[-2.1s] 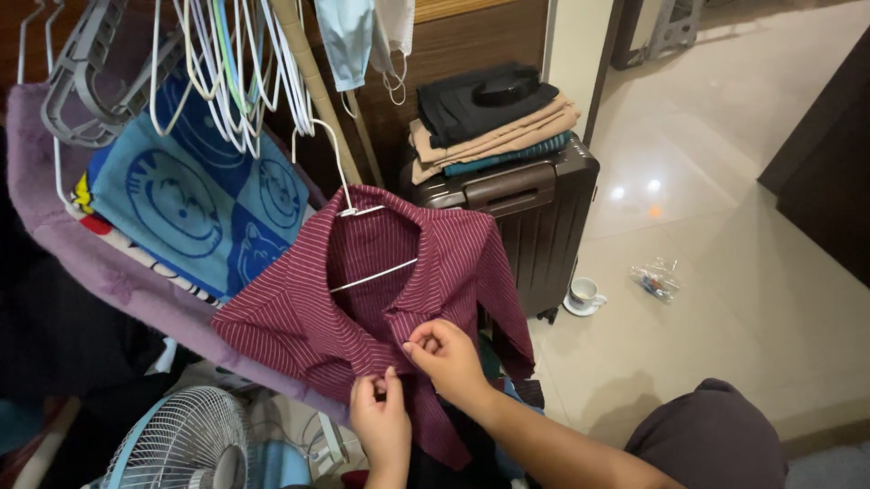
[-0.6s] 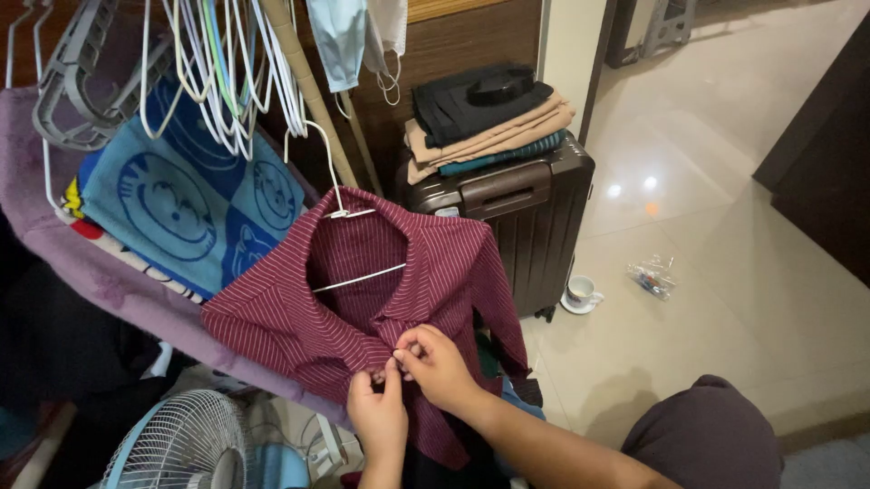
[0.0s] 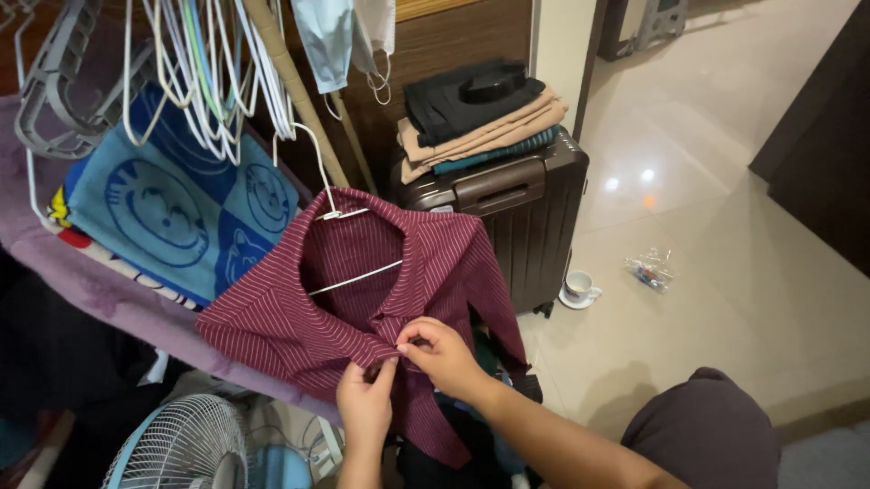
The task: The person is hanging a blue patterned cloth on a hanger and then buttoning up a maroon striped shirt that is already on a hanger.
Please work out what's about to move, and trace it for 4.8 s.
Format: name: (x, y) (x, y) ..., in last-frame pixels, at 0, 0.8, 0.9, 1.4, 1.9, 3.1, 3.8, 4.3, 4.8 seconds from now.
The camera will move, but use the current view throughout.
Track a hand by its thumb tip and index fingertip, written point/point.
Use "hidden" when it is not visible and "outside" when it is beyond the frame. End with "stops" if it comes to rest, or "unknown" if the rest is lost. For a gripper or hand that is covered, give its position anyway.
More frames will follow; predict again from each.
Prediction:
left hand: (393, 357)/(390, 352) (388, 355)/(378, 355) (386, 354)/(378, 355) (378, 349)/(381, 348) (379, 349)/(381, 348) (397, 345)/(387, 344) (410, 369)/(408, 370) (405, 374)/(411, 368) (414, 374)/(410, 374)
right hand: (400, 351)/(400, 348) (398, 342)/(397, 339) (399, 341)/(397, 338) (416, 359)/(415, 357) (410, 383)/(410, 378) (435, 358)/(435, 355) (420, 365)/(427, 360) stops

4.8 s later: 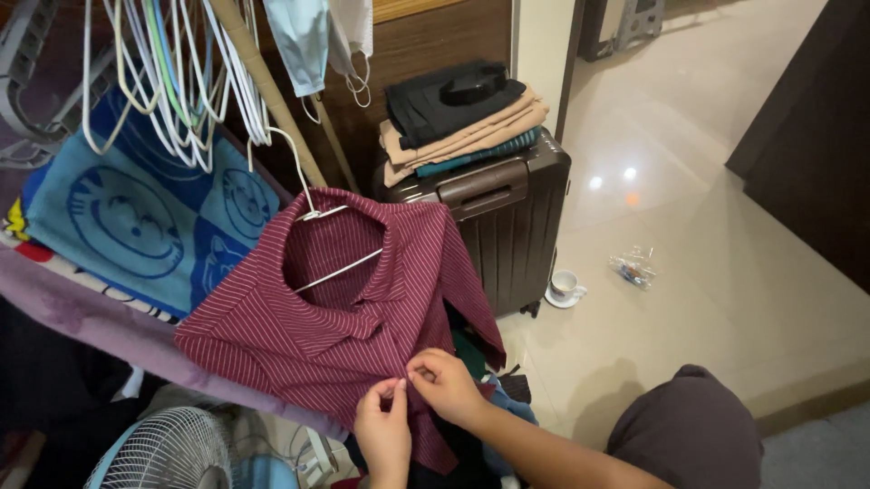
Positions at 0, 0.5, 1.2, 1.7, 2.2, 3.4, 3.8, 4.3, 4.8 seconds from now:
left hand: (401, 383)/(397, 383) (403, 383)/(393, 385) (401, 387)/(391, 390) (394, 385)/(396, 385) (386, 386)/(387, 385) (404, 413)/(392, 399) (411, 411)/(396, 398) (407, 422)/(400, 425) (412, 422)/(402, 425)
right hand: (411, 375)/(410, 372) (409, 380)/(409, 373) (402, 373)/(406, 373) (414, 372)/(416, 369) (419, 405)/(414, 397) (426, 417)/(426, 414) (436, 421)/(433, 415) (429, 394)/(436, 392) (414, 420)/(420, 416)

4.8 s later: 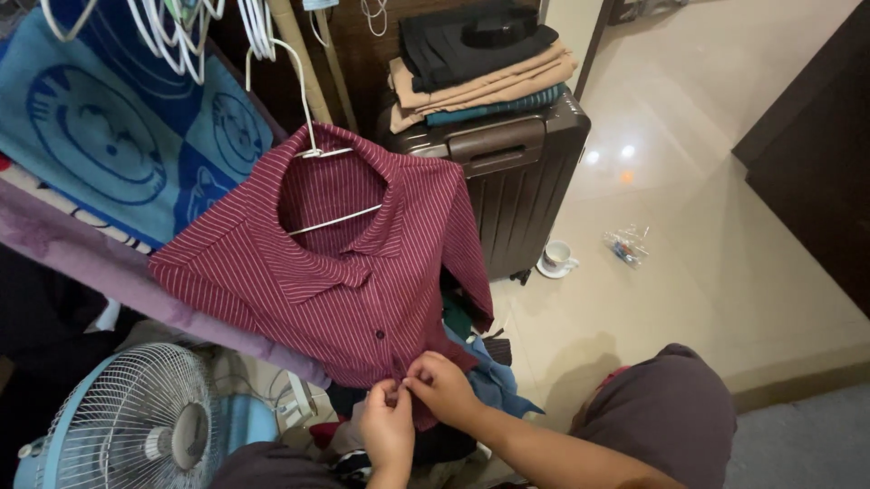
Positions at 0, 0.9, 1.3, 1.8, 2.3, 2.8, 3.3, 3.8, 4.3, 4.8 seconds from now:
left hand: (404, 383)/(394, 385) (404, 377)/(398, 382) (404, 380)/(398, 380) (400, 378)/(391, 378) (390, 374)/(385, 375) (390, 371)/(387, 371) (389, 372)/(392, 377) (383, 371)/(389, 376) (382, 369)/(387, 373) (405, 401)/(400, 380)
right hand: (407, 381)/(414, 378) (409, 376)/(409, 372) (405, 373)/(405, 370) (406, 368)/(406, 368) (402, 372)/(407, 366) (408, 364)/(406, 366) (404, 376)/(411, 370) (409, 390)/(407, 383) (414, 402)/(412, 395) (418, 390)/(419, 388)

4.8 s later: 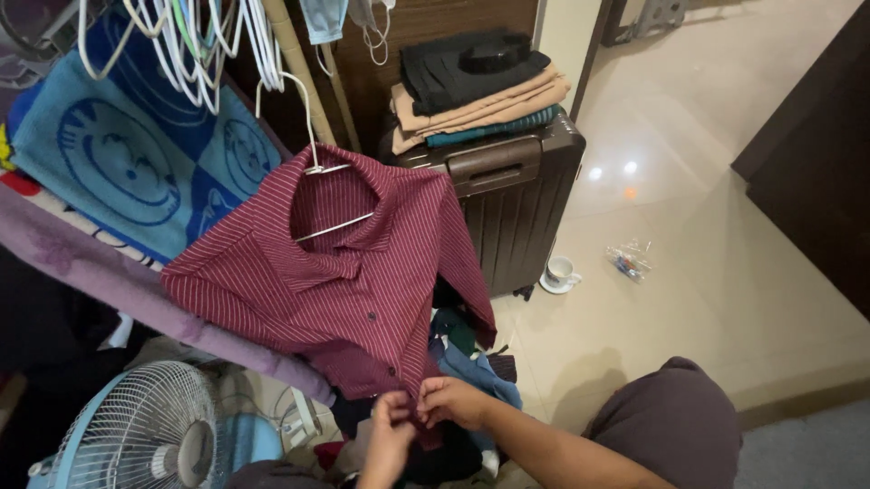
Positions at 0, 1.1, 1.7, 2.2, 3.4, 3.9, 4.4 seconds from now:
left hand: (408, 417)/(403, 395) (412, 414)/(405, 411) (409, 413)/(403, 412) (411, 416)/(410, 414) (404, 414)/(398, 415) (398, 406)/(403, 407) (400, 422)/(398, 405)
right hand: (421, 405)/(421, 403) (432, 388)/(439, 384) (415, 407)/(421, 405) (417, 408)/(419, 406) (409, 403)/(420, 405) (411, 402)/(416, 399) (422, 412)/(416, 412)

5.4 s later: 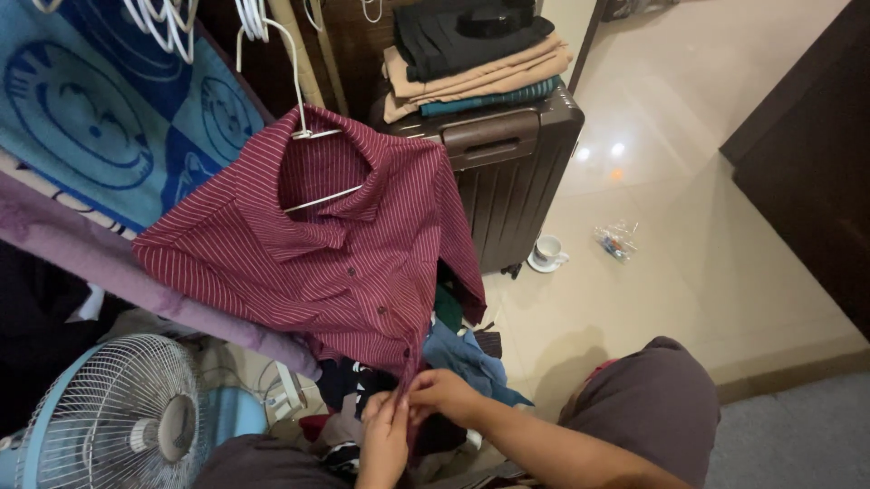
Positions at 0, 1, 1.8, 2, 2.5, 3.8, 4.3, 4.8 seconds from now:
maroon striped shirt on a white hanger: (326, 244) (325, 247) (325, 252) (325, 253) (326, 255) (325, 254) (343, 277) (361, 286)
left hand: (404, 401)/(405, 386) (392, 403)/(401, 398) (400, 409)/(393, 417) (399, 412)/(393, 417) (395, 423)/(402, 417) (391, 414)/(397, 417) (277, 294)/(263, 277) (226, 194)/(221, 175)
right hand: (408, 398)/(407, 399) (412, 401)/(412, 398) (407, 410)/(412, 407) (405, 411)/(409, 411) (408, 413)/(409, 415) (407, 407)/(414, 401) (414, 218)/(417, 212) (412, 142)/(411, 132)

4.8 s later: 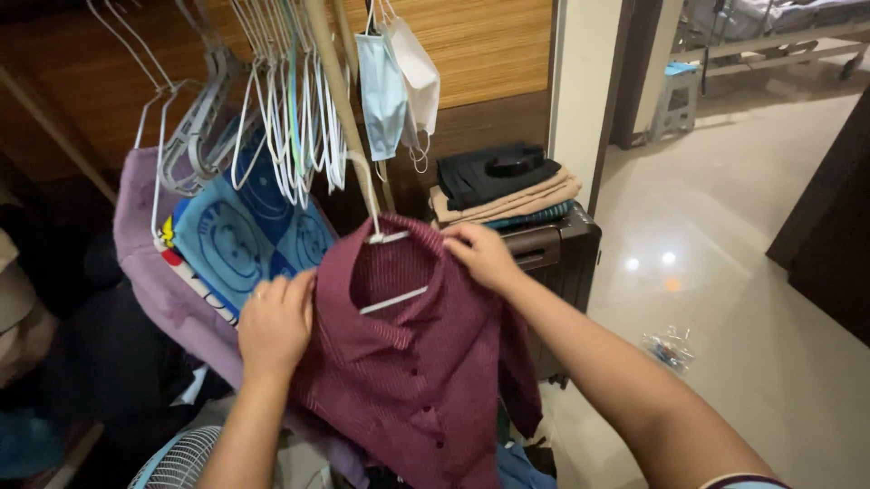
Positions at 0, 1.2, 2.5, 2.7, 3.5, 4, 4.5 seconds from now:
maroon striped shirt on a white hanger: (408, 360) (481, 415) (429, 403) (336, 383) (228, 371) (254, 322) (284, 302)
gray plastic clip hanger: (204, 129) (204, 129) (270, 114) (262, 126) stops
left hand: (313, 288)/(311, 275) (244, 228)/(218, 207) (275, 164)/(280, 150) (225, 176)/(255, 173) (123, 333)/(186, 298) (239, 349)/(199, 317) (272, 351)/(268, 337)
right hand: (446, 245)/(445, 238) (593, 410)/(560, 393) (481, 413)/(459, 383) (366, 395)/(356, 373) (47, 273)/(101, 265) (144, 159)/(179, 152) (196, 160)/(202, 161)

